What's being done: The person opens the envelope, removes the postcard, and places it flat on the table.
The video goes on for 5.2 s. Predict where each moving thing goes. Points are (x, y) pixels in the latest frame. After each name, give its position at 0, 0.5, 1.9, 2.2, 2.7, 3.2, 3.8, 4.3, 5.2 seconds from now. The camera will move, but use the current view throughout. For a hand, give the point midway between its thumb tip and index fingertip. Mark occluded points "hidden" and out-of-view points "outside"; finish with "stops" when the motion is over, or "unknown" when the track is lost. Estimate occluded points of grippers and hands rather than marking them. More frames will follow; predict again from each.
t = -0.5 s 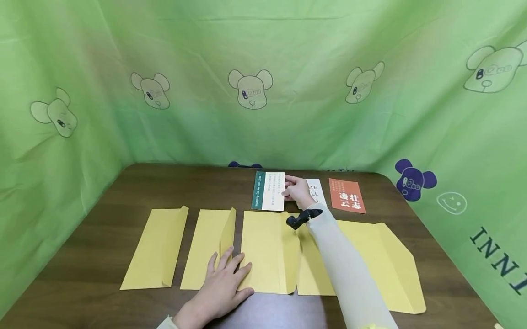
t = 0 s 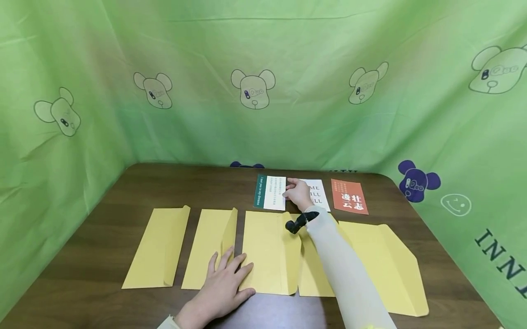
left hand: (268, 277) (267, 277) (220, 250) (218, 255) (219, 261) unknown
right hand: (300, 186) (301, 185) (272, 211) (259, 232) (238, 255) (243, 265) (257, 265) (259, 267) (255, 259)

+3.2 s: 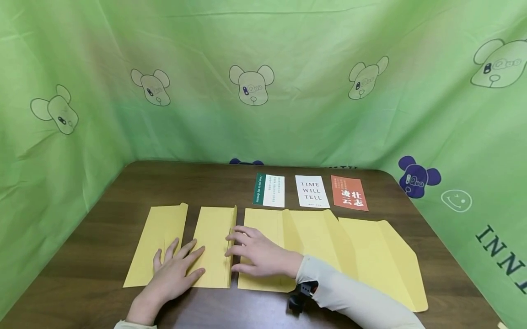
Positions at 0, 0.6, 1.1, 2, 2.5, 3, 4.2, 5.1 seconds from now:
right hand: (242, 262) (256, 262) (258, 265) (255, 256) (252, 245) (251, 243) (250, 247) (255, 251)

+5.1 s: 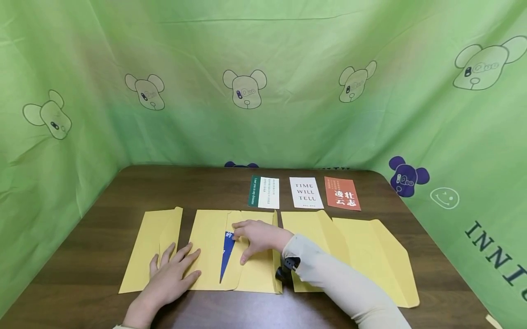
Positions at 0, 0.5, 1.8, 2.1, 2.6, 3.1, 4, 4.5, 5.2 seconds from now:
blue postcard: (227, 250) (228, 251) (227, 248) (227, 248) (226, 248) (226, 248) (230, 253) (233, 252) (242, 248)
right hand: (250, 252) (251, 250) (249, 247) (245, 244) (243, 239) (243, 239) (252, 236) (258, 234) (268, 229)

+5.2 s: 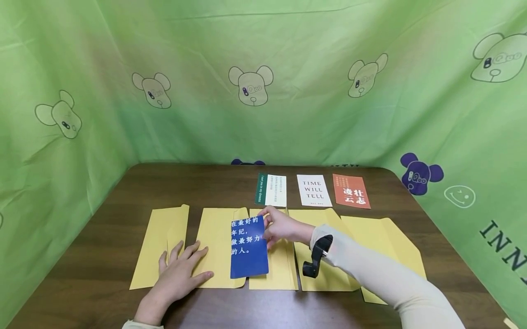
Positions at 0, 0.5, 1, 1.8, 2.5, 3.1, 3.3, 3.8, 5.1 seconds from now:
blue postcard: (249, 247) (248, 243) (243, 231) (234, 213) (233, 197) (233, 187) (233, 182) (234, 180) (236, 188)
right hand: (275, 227) (273, 222) (268, 209) (259, 195) (260, 187) (262, 179) (263, 177) (265, 173) (267, 180)

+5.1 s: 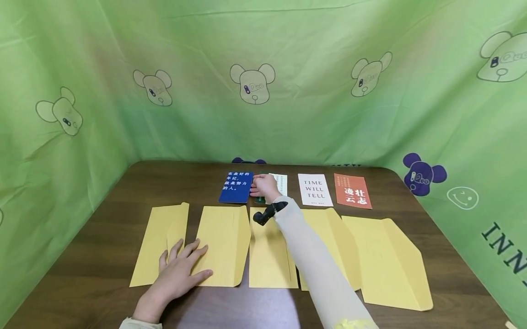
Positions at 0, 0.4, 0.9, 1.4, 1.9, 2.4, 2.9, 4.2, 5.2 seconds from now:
yellow envelope: (159, 244) (159, 244) (159, 244) (159, 244) (165, 239) (164, 242) (168, 244) stops
left hand: (224, 258) (224, 259) (224, 259) (213, 248) (180, 238) (168, 250) (173, 253) stops
right hand: (267, 179) (268, 177) (267, 175) (250, 186) (229, 212) (216, 230) (205, 242) (200, 256) (205, 261)

